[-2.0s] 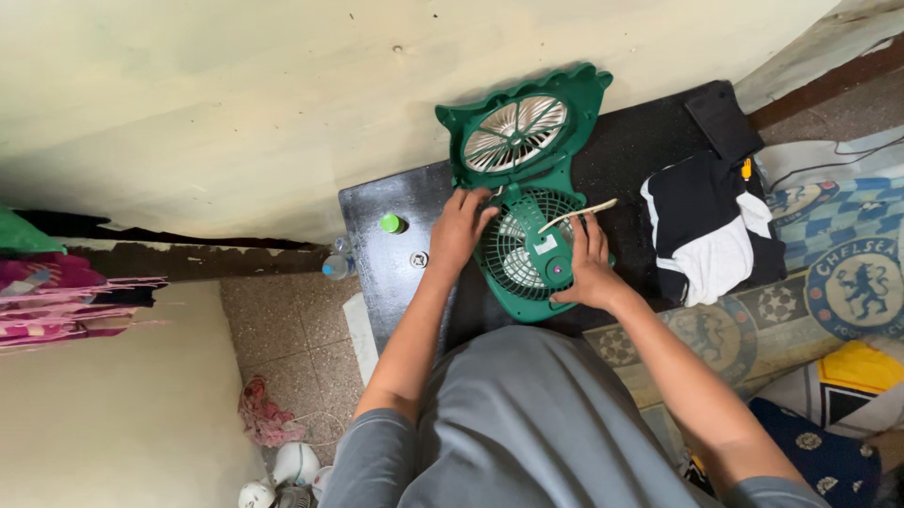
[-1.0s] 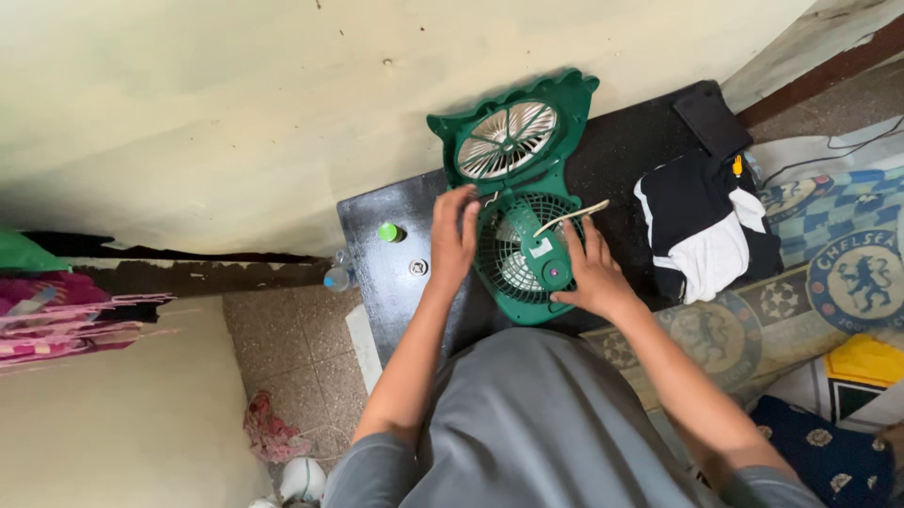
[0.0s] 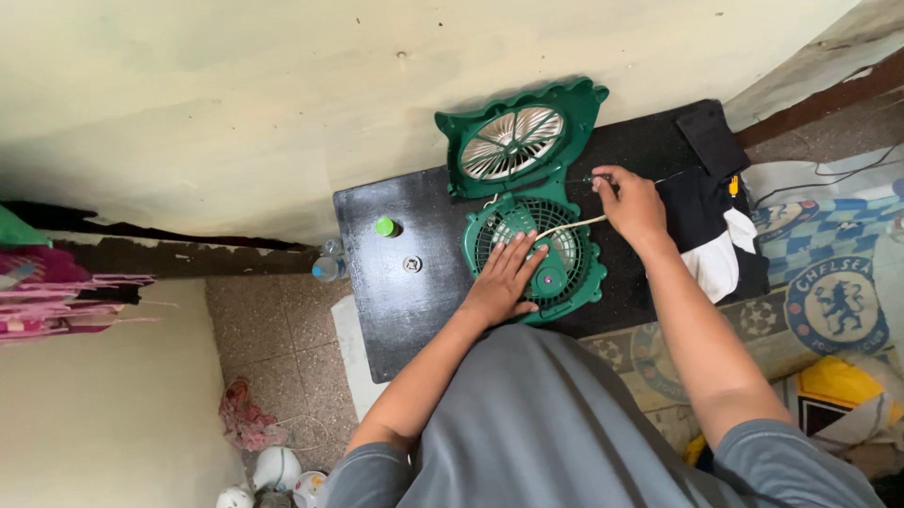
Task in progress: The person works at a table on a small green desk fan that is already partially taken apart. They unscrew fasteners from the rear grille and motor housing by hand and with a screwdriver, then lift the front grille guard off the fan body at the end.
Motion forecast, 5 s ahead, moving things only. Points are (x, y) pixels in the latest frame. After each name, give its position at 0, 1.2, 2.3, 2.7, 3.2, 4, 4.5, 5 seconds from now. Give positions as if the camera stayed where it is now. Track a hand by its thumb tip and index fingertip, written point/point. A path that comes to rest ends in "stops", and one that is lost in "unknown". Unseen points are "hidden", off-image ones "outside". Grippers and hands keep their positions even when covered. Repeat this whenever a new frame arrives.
small dark-handled screwdriver: (599, 181) (578, 186) (575, 191) (574, 193) (597, 178) (509, 320) (616, 254) (594, 239)
left hand: (535, 311)/(543, 246) (536, 310)/(545, 245) (536, 310)/(544, 244) (534, 309)/(543, 244) (538, 304)/(543, 244) (468, 330)/(473, 326) (442, 346)/(426, 303) (442, 354)/(428, 304)
right hand: (597, 181)/(596, 172) (567, 201)/(578, 176) (565, 191)/(583, 195) (573, 206)/(569, 185) (607, 190)/(613, 188) (514, 321)/(504, 308) (600, 249)/(597, 237) (583, 243)/(581, 232)

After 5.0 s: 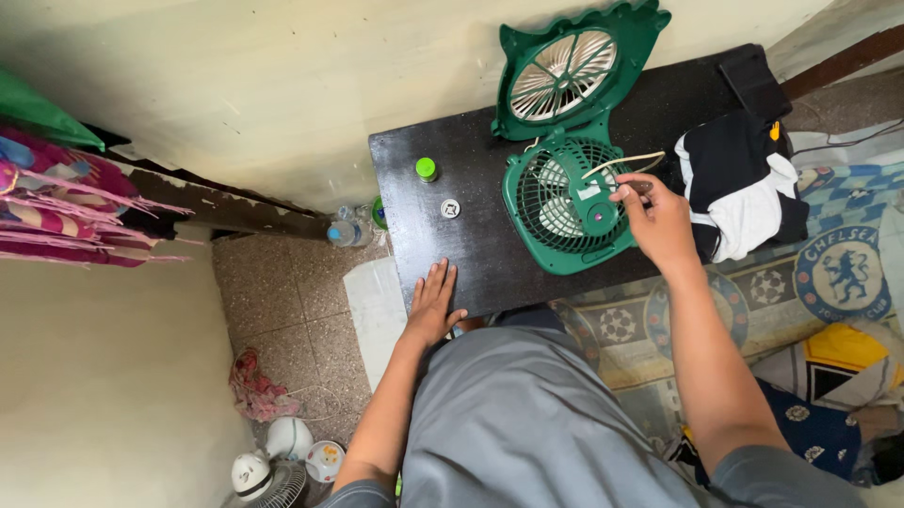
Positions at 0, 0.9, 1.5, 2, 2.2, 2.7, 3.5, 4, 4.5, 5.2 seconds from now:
green fan body with rear grille and motor: (572, 199) (572, 199) (572, 199) (572, 199) (572, 199) (572, 199) (572, 199) (572, 199) (572, 199) (550, 209)
small dark-handled screwdriver: (634, 186) (610, 183) (587, 180) (562, 204) (557, 204) (553, 201) (554, 205) (650, 186) (684, 153) hidden
left hand: (467, 313)/(453, 263) (464, 310)/(449, 263) (545, 235)/(537, 197) (575, 212)/(552, 197) (569, 206)/(553, 194) (560, 202)/(550, 188) (559, 208)/(556, 190) (637, 202)/(649, 156) (542, 192)/(530, 169) (495, 202)/(465, 204)
right hand: (623, 190)/(620, 180) (591, 194)/(585, 159) (574, 203)/(570, 164) (598, 233)/(587, 213) (602, 243)/(588, 230) (615, 257)/(603, 245) (609, 251)/(596, 238) (637, 205)/(625, 180) (670, 155)/(666, 145) (603, 207)/(603, 192)

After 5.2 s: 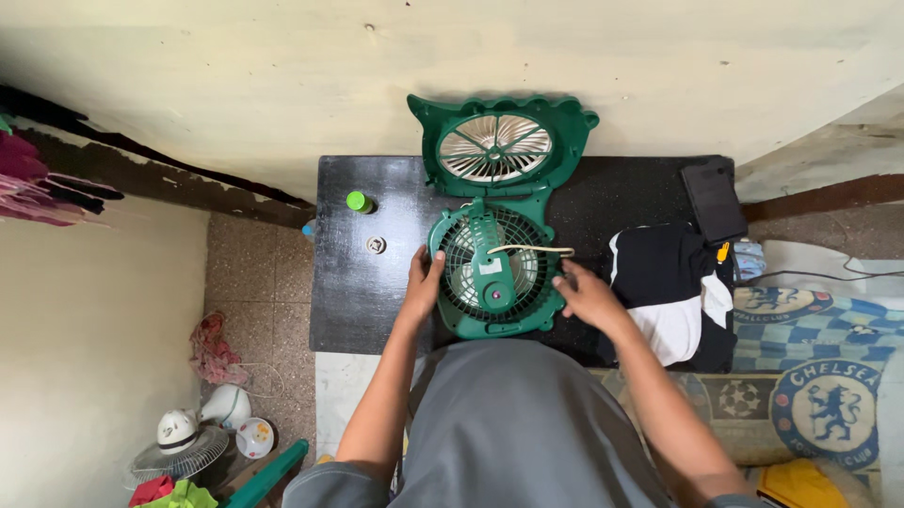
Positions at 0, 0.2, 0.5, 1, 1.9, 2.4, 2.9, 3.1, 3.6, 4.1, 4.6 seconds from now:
green fan body with rear grille and motor: (493, 267) (493, 268) (500, 270) (530, 273) (569, 283) (568, 286) (600, 314) (593, 312) (597, 312) (591, 308) (584, 305)
green and white front grille guard: (496, 147) (496, 147) (496, 147) (496, 147) (496, 147) (496, 147) (496, 147) (496, 147) (496, 147) (501, 162) (506, 168)
left hand: (443, 246)/(424, 238) (432, 242)/(428, 241) (439, 254)/(438, 239) (498, 263)/(484, 247) (547, 310)/(534, 278) (539, 311)/(542, 284) (574, 373)/(567, 347) (575, 385)/(577, 362) (468, 177)/(435, 139) (480, 166)/(463, 139) (503, 128)/(485, 123)
right hand: (554, 277)/(564, 261) (550, 281)/(556, 258) (559, 274)/(552, 258) (561, 321)/(597, 272) (537, 353)/(633, 315) (538, 358)/(629, 323) (561, 388)/(660, 363) (579, 382)/(668, 360) (594, 377)/(668, 352) (589, 376)/(664, 349) (583, 370)/(652, 342)

